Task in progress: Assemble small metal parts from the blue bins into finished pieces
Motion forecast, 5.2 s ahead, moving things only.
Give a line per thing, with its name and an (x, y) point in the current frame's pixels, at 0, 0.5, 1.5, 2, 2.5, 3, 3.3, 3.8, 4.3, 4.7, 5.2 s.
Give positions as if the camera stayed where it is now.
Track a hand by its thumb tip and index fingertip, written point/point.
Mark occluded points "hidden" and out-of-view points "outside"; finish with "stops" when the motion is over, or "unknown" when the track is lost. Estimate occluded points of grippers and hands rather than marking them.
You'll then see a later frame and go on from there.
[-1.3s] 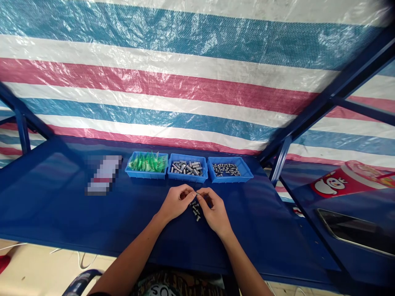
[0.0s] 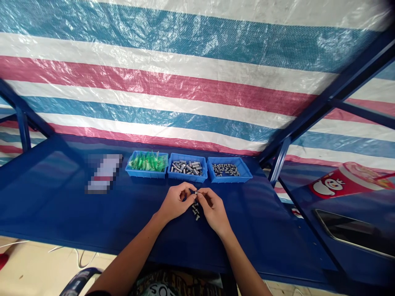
left hand: (195, 195)/(196, 191) (197, 195)/(196, 193) (196, 194)/(197, 191) (190, 198)/(196, 194) (182, 196)/(187, 197) (186, 189)/(189, 187) (185, 191)/(189, 189) (191, 191)/(189, 195) (191, 194)/(188, 194) stops
right hand: (197, 192)/(196, 196) (199, 192)/(196, 195) (198, 192)/(197, 194) (224, 179)/(224, 176) (210, 185)/(205, 186) (192, 190)/(190, 192) (191, 189)/(193, 198) (194, 190)/(192, 193) (194, 190)/(193, 196) (193, 192)/(192, 193) (192, 192)/(193, 197)

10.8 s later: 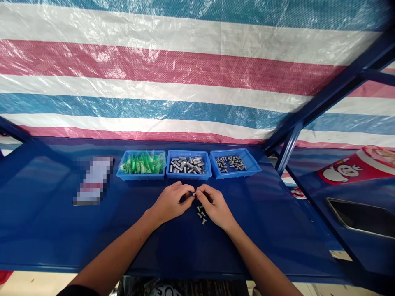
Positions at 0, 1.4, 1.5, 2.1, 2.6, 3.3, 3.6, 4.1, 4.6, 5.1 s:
small metal fitting: (194, 193) (191, 195) (191, 193) (218, 136) (215, 139) (207, 137) (208, 136) (215, 138) stops
left hand: (191, 196)/(194, 195) (190, 196)/(192, 196) (189, 193)/(191, 193) (213, 139)/(225, 129) (214, 140)/(222, 135) (203, 138)/(205, 138) (202, 140)/(207, 133) (211, 138)/(210, 144) (212, 141)/(213, 132) (213, 143)/(215, 138)
right hand: (196, 190)/(197, 199) (232, 181)/(235, 175) (221, 184)/(220, 179) (218, 134)/(216, 148) (217, 137)/(217, 151) (210, 140)/(204, 135) (212, 138)/(209, 138) (216, 141)/(214, 139) (218, 139)/(216, 140) (220, 132)/(215, 146)

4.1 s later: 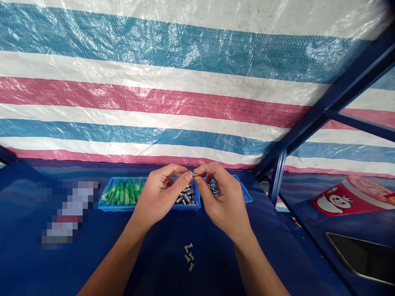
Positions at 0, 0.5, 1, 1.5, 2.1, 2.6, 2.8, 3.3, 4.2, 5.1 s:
left hand: (191, 174)/(192, 178) (192, 177)/(194, 167) (192, 180)/(195, 174) (191, 171)/(193, 183) (195, 181)/(197, 174) (190, 175)/(190, 172) (193, 181)/(193, 175) (190, 177)/(191, 176) (189, 181)/(189, 175) (189, 179)/(191, 182)
right hand: (196, 177)/(193, 176) (197, 176)/(195, 177) (198, 170)/(195, 183) (192, 179)/(188, 176) (196, 173)/(196, 183) (194, 175)/(190, 172) (196, 174)/(195, 190) (192, 179)/(190, 175) (193, 180)/(191, 180) (193, 185)/(190, 183)

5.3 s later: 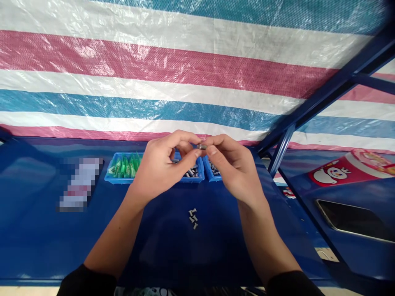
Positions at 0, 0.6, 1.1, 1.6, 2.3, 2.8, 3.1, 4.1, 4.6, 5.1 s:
short silver metal pin: (191, 212) (191, 212) (194, 218) (177, 201) (170, 227) (165, 223) (154, 214) (172, 225) hidden hidden
left hand: (197, 151)/(199, 144) (187, 203)/(194, 203) (191, 214)/(193, 216) (175, 193)/(179, 196) (166, 221)/(170, 219) (162, 217)/(165, 214) (151, 209)/(155, 207) (169, 211)/(171, 213) (171, 217)/(179, 217) (181, 235)/(186, 235)
right hand: (203, 147)/(201, 152) (237, 175)/(248, 165) (211, 238)/(214, 228) (191, 217)/(201, 203) (198, 248)/(196, 250) (167, 220)/(174, 195) (159, 196)/(162, 197) (179, 222)/(176, 221) (191, 225)/(188, 227) (184, 237)/(182, 233)

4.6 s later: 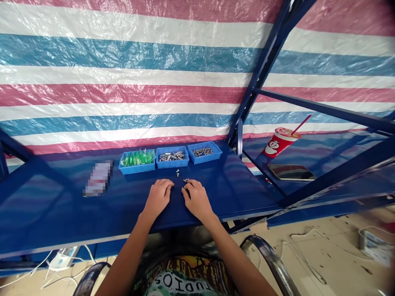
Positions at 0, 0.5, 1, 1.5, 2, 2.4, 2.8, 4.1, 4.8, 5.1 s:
left hand: (170, 185)/(176, 186) (178, 192)/(182, 195) (175, 194)/(179, 190) (175, 197)/(181, 192) (181, 195)/(183, 199) (181, 197)/(182, 193) (180, 194)/(180, 201) (181, 198)/(182, 193) stops
right hand: (185, 189)/(183, 192) (181, 197)/(179, 196) (179, 198)/(178, 195) (180, 195)/(179, 196) (183, 196)/(182, 197) (182, 193)/(182, 198) (181, 193)/(182, 195) (183, 195)/(182, 199) stops

